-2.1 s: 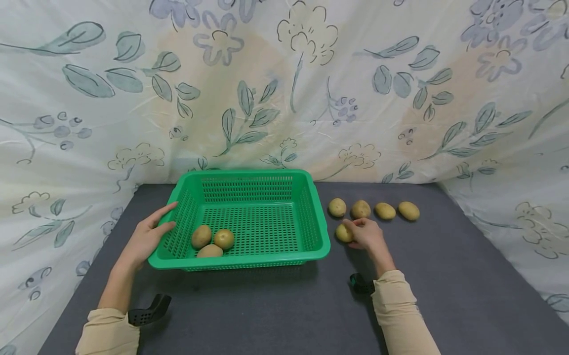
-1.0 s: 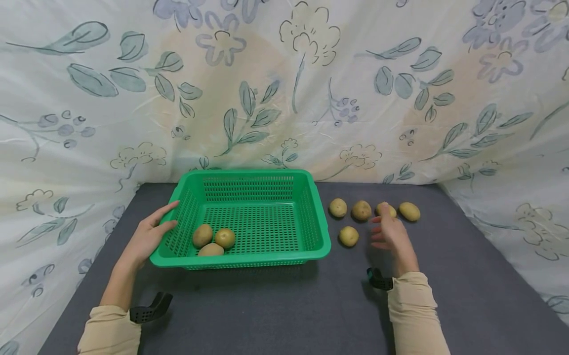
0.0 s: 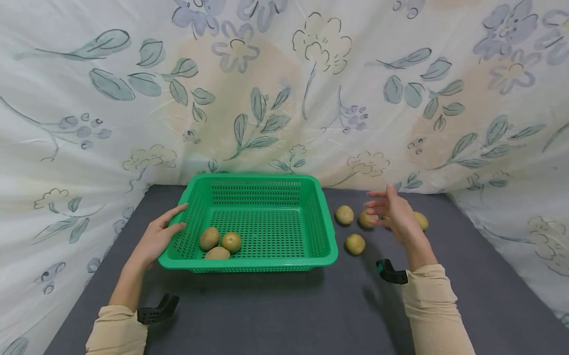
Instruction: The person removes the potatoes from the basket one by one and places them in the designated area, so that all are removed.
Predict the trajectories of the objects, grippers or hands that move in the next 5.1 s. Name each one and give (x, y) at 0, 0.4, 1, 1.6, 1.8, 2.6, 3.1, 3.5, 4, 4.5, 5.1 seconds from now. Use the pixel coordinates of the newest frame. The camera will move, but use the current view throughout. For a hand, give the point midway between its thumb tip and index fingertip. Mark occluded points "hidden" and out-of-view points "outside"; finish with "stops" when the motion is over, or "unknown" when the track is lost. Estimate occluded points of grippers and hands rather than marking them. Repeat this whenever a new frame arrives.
right hand: (381, 189) (362, 168) (337, 154) (304, 153) (293, 153) (266, 162) (252, 173) (241, 182) (230, 200) (225, 216) (220, 235)

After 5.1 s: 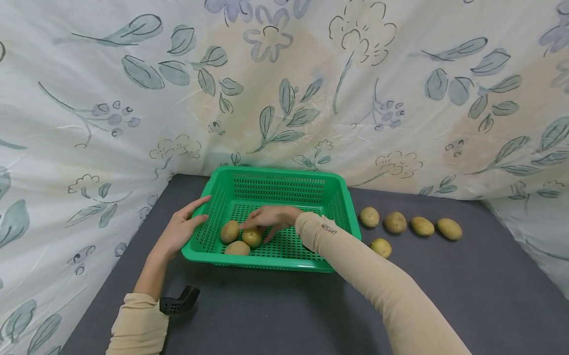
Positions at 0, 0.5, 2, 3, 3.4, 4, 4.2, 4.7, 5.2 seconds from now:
round golden potato: (252, 237) (253, 237) (273, 191) (316, 172) (335, 174) (366, 183) (371, 186) (387, 203) (402, 224)
right hand: (242, 230) (245, 236) (270, 184) (317, 163) (339, 164) (369, 175) (377, 179) (392, 194) (409, 216)

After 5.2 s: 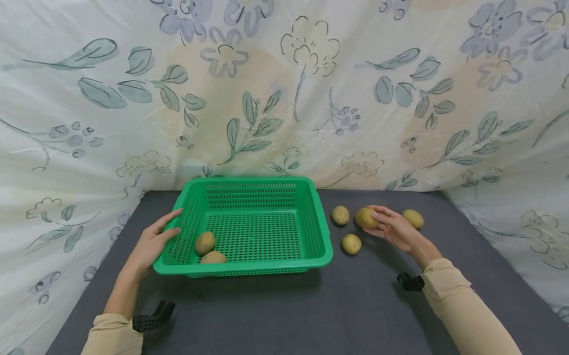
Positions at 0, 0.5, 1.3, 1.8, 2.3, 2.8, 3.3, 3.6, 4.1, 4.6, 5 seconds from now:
round golden potato: (367, 219) (370, 231) (371, 238) (372, 239) (380, 243) (378, 244) (378, 244) stops
right hand: (372, 211) (374, 223) (371, 231) (373, 233) (379, 233) (379, 232) (384, 230) (382, 232) (383, 233) (385, 232) (392, 230)

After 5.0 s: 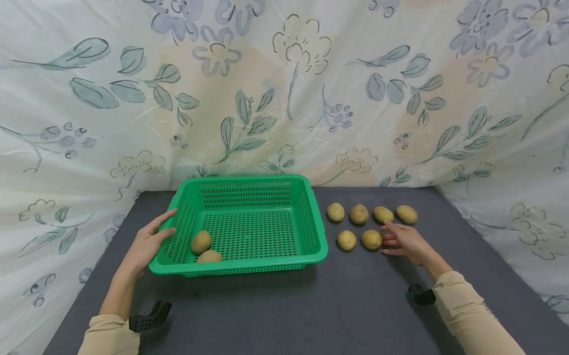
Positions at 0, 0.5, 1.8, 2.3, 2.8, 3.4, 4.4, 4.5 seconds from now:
right hand: (386, 225) (394, 209) (354, 167) (335, 161) (314, 159) (292, 162) (251, 181) (249, 182)

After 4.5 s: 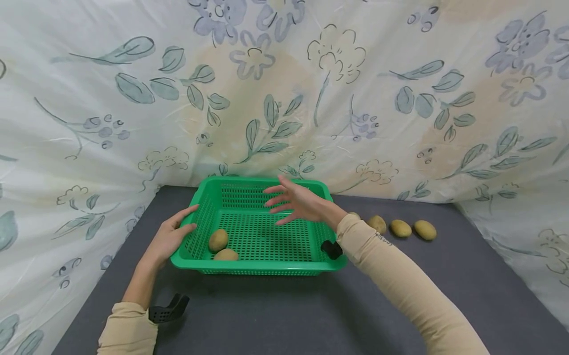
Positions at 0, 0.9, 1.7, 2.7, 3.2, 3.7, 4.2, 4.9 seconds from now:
right hand: (272, 185) (256, 193) (234, 211) (218, 239) (218, 255) (221, 257) stops

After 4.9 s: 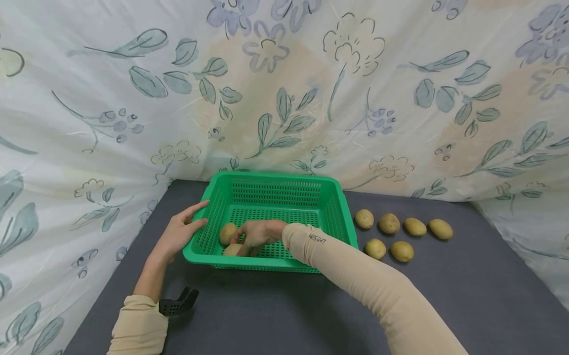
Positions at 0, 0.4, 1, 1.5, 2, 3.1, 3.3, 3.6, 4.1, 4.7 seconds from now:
pale oval potato: (235, 250) (236, 250) (263, 216) (291, 194) (322, 186) (384, 192) (394, 195) (405, 207) (417, 224) (424, 240)
right hand: (234, 256) (236, 254) (264, 217) (293, 194) (324, 184) (388, 190) (398, 192) (412, 202) (423, 218) (430, 236)

